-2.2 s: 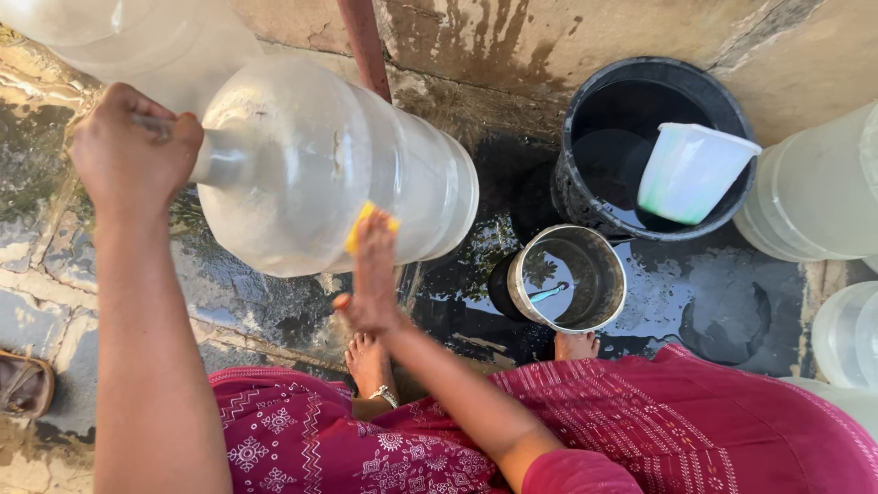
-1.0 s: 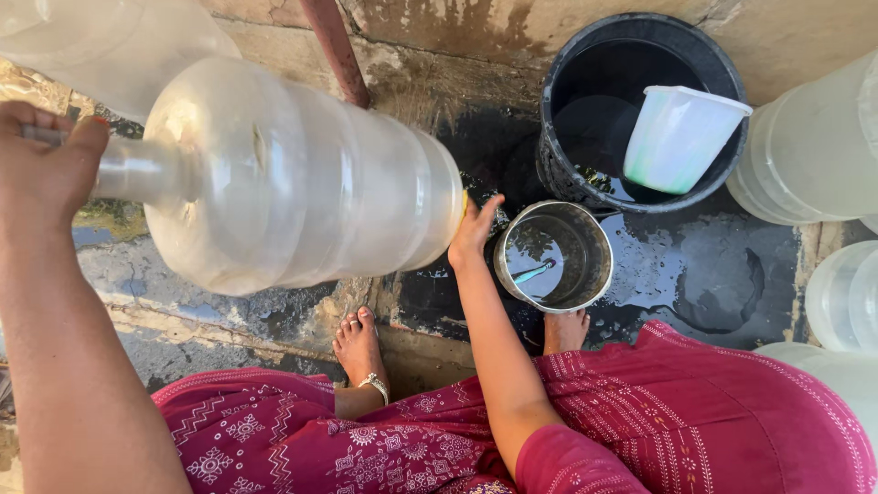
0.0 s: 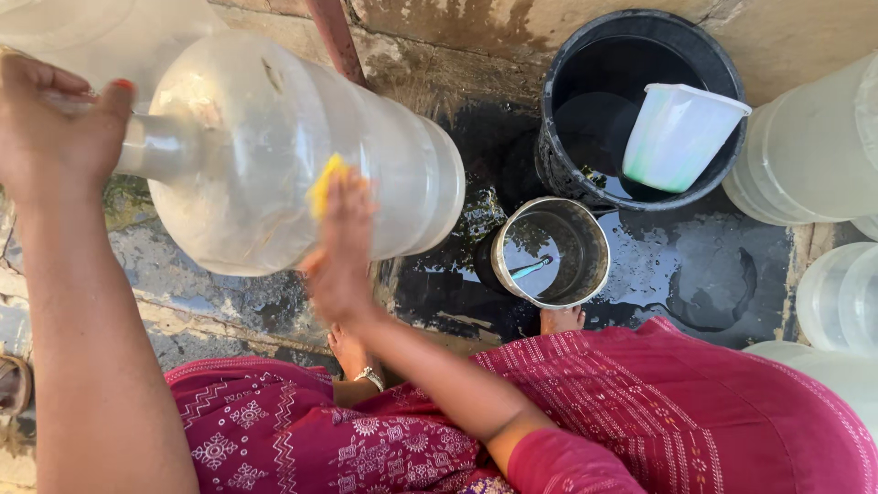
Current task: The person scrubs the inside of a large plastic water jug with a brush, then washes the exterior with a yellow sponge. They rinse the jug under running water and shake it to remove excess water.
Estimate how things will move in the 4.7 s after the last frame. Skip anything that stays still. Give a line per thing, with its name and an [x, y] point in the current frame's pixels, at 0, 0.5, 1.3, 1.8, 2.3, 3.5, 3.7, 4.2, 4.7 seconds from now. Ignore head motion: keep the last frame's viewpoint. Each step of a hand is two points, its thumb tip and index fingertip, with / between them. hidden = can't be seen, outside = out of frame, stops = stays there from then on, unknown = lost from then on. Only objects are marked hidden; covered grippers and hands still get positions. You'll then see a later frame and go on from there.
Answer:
large clear plastic water jug: [299, 158] [295, 157] [297, 162] [290, 162] [281, 188] [279, 200] [300, 219] [297, 225] [321, 204]
yellow sponge: [329, 184] [449, 187] [436, 247] [292, 186] [311, 64] [322, 71] [293, 77] [301, 90] [265, 222]
left hand: [117, 104]/[74, 98] [119, 121]/[86, 113] [123, 124]/[85, 126] [120, 118]/[70, 123] [153, 123]/[135, 124] [196, 115]/[175, 116] [192, 102]/[188, 109] [246, 148]/[222, 133] [237, 118]/[222, 116]
right hand: [328, 255]/[348, 200] [433, 200]/[459, 178] [488, 217]/[441, 213] [317, 254]/[318, 177] [346, 79]/[333, 65] [307, 113]/[334, 66] [272, 125]/[298, 68] [303, 129]/[303, 79] [212, 331]/[214, 246]

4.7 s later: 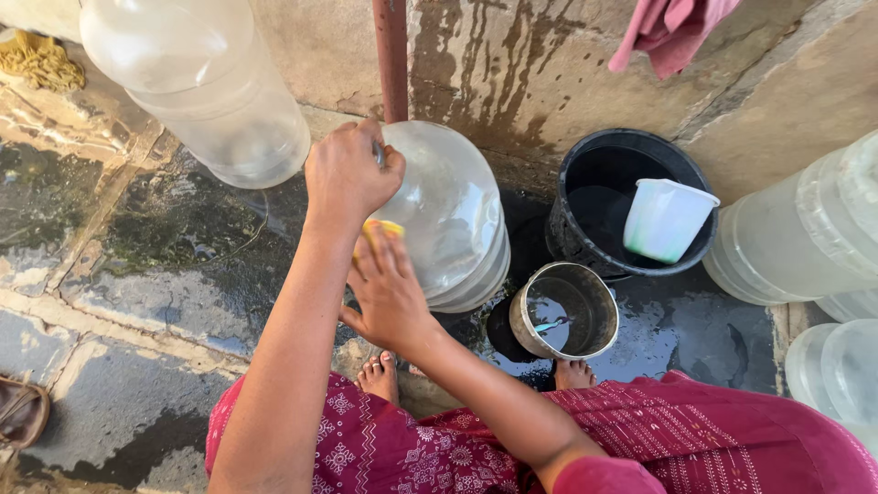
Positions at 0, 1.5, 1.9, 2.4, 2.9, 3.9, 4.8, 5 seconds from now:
large clear plastic water jug: [428, 217] [390, 212] [388, 195] [389, 207] [386, 212] [386, 196] [393, 196] [387, 206]
yellow sponge: [381, 229] [498, 231] [449, 206] [491, 273] [405, 232] [472, 225] [363, 246] [399, 142]
left hand: [386, 152]/[372, 152] [284, 153]/[274, 154] [278, 147]/[271, 152] [262, 153]/[249, 154] [274, 165]/[243, 159] [325, 150]/[286, 132] [349, 155]/[323, 139] [358, 157]/[333, 145]
right hand: [328, 312]/[343, 243] [493, 234]/[495, 226] [432, 253]/[453, 214] [527, 251]/[481, 254] [408, 273]/[408, 237] [461, 243]/[480, 221] [351, 329]/[338, 257] [391, 161]/[386, 138]

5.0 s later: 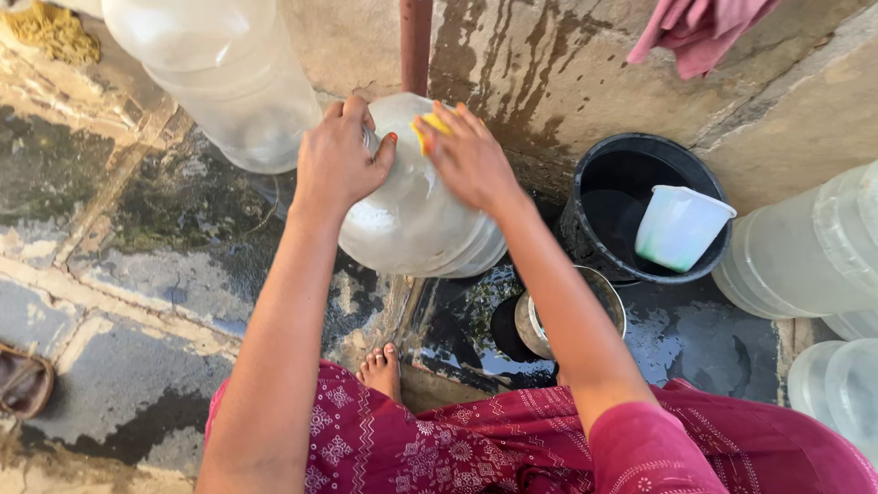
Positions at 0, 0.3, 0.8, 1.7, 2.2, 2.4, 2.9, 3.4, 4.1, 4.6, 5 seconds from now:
large clear plastic water jug: [416, 192] [429, 180] [424, 187] [406, 181] [412, 192] [410, 186] [405, 182] [394, 198] stops
yellow sponge: [431, 128] [409, 184] [393, 211] [428, 219] [518, 217] [433, 183] [471, 198] [502, 210] [478, 202] [511, 228] [416, 208]
left hand: [390, 141]/[366, 127] [382, 130]/[357, 124] [359, 132]/[329, 127] [311, 132]/[288, 132] [302, 148]/[283, 144] [298, 140]/[281, 140] [298, 136]/[280, 137] [294, 155]/[244, 143] [302, 146]/[282, 139] stops
right hand: [422, 146]/[417, 123] [373, 230]/[393, 175] [366, 272]/[369, 218] [415, 280]/[434, 225] [528, 221]/[520, 209] [438, 223]/[443, 187] [519, 255]/[491, 252] [508, 205]/[494, 209] [467, 235]/[482, 203] [496, 240]/[512, 219] [399, 276]/[417, 214]

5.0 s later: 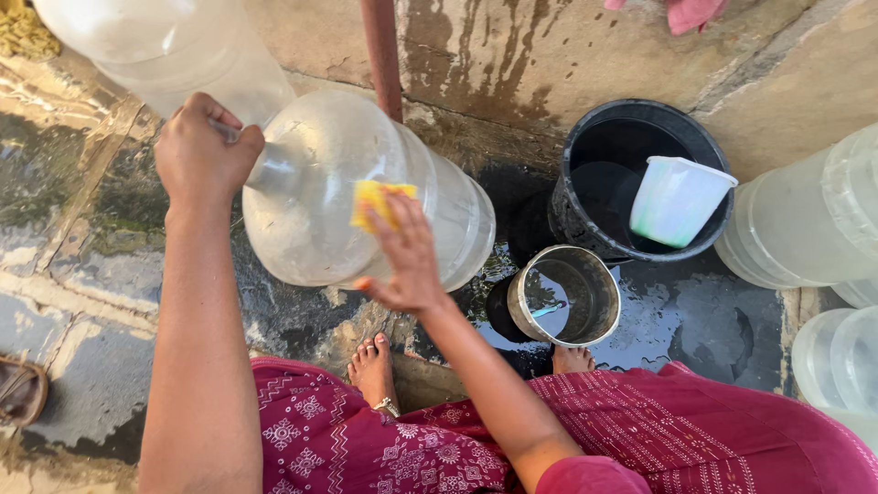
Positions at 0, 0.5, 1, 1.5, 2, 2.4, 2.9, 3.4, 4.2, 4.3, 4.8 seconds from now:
large clear plastic water jug: [364, 192] [363, 194] [366, 207] [382, 199] [363, 194] [366, 184] [366, 180] [360, 181] [355, 193] [350, 194] [351, 183]
yellow sponge: [380, 203] [407, 197] [378, 109] [315, 238] [439, 234] [461, 207] [382, 234] [472, 256] [449, 217] [483, 227] [449, 216]
left hand: [252, 134]/[230, 133] [263, 125]/[242, 125] [300, 134]/[271, 129] [307, 121]/[273, 118] [277, 116]/[249, 120] [278, 120]/[253, 129] [257, 117]/[233, 126] [229, 127]/[197, 133] [224, 137]/[200, 134] [216, 136]/[198, 136] [215, 127]/[189, 129]
right hand: [365, 279]/[382, 209] [374, 284]/[399, 215] [379, 138]/[375, 109] [285, 331]/[280, 266] [394, 297]/[434, 236] [433, 257]/[460, 217] [371, 307]/[390, 245] [513, 235]/[469, 230] [424, 247]/[458, 211] [457, 239]/[488, 219] [423, 249]/[455, 214]

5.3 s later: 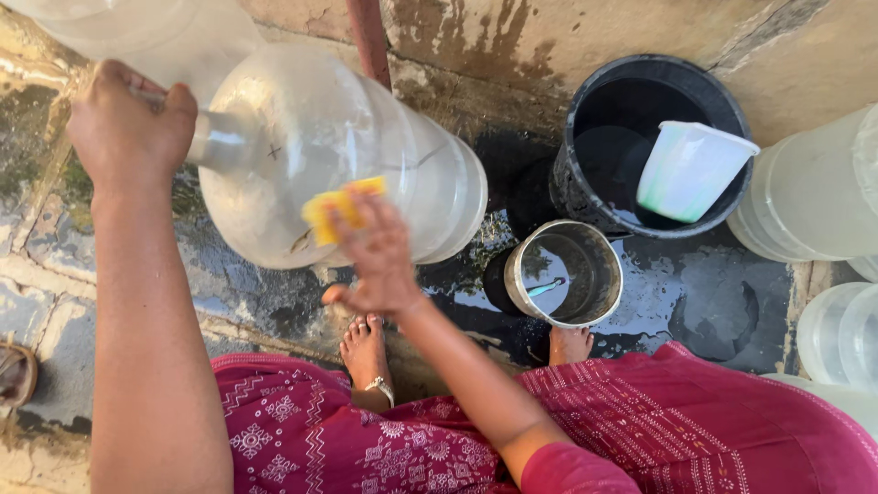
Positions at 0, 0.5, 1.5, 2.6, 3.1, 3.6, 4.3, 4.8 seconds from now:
large clear plastic water jug: [333, 158] [338, 147] [319, 152] [299, 234] [312, 214] [309, 214] [311, 205] [319, 210]
yellow sponge: [340, 209] [397, 196] [459, 194] [424, 200] [437, 141] [432, 153] [442, 218] [456, 262]
left hand: [178, 98]/[147, 98] [211, 89]/[176, 78] [145, 126]/[121, 120] [377, 188]/[365, 164] [379, 171]/[368, 147] [374, 161]/[363, 143] [382, 160]/[372, 142] [382, 156]/[372, 142]
right hand: [342, 285]/[358, 211] [393, 242]/[413, 202] [439, 207]/[463, 187] [402, 235]/[421, 193] [462, 142]/[423, 141] [472, 158]/[423, 156] [475, 199]/[425, 206] [464, 214]/[439, 222]

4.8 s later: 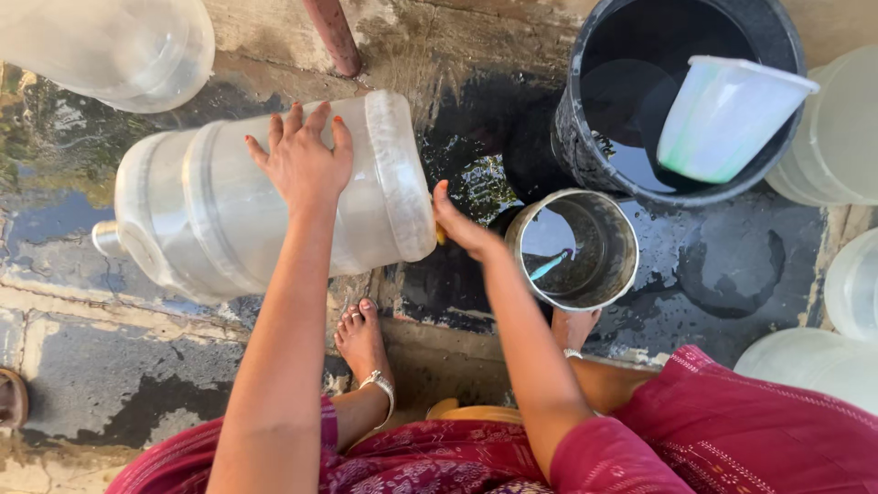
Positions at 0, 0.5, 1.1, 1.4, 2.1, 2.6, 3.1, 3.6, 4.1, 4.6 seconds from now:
large clear plastic water jug: [272, 196] [263, 203] [263, 208] [271, 232] [275, 268] [270, 261] [262, 242] [273, 233] [273, 239] [266, 225]
yellow sponge: [440, 235] [397, 171] [384, 132] [390, 211] [409, 269] [378, 243] [386, 225] [395, 207] [415, 166] [420, 177]
left hand: [337, 124]/[324, 107] [338, 130]/[326, 111] [349, 151]/[337, 122] [347, 196]/[337, 162] [368, 281]/[311, 232] [340, 205]/[318, 177] [339, 211]/[315, 180] [335, 194]/[303, 169] [336, 210]/[307, 178] [332, 201]/[304, 170]
right hand: [442, 181]/[419, 189] [374, 216]/[400, 166] [366, 154]/[366, 127] [372, 258]/[369, 214] [377, 357]/[392, 275] [370, 302]/[358, 256] [446, 182]/[403, 201] [388, 271]/[386, 213] [441, 141]/[397, 148] [441, 145]/[398, 156]

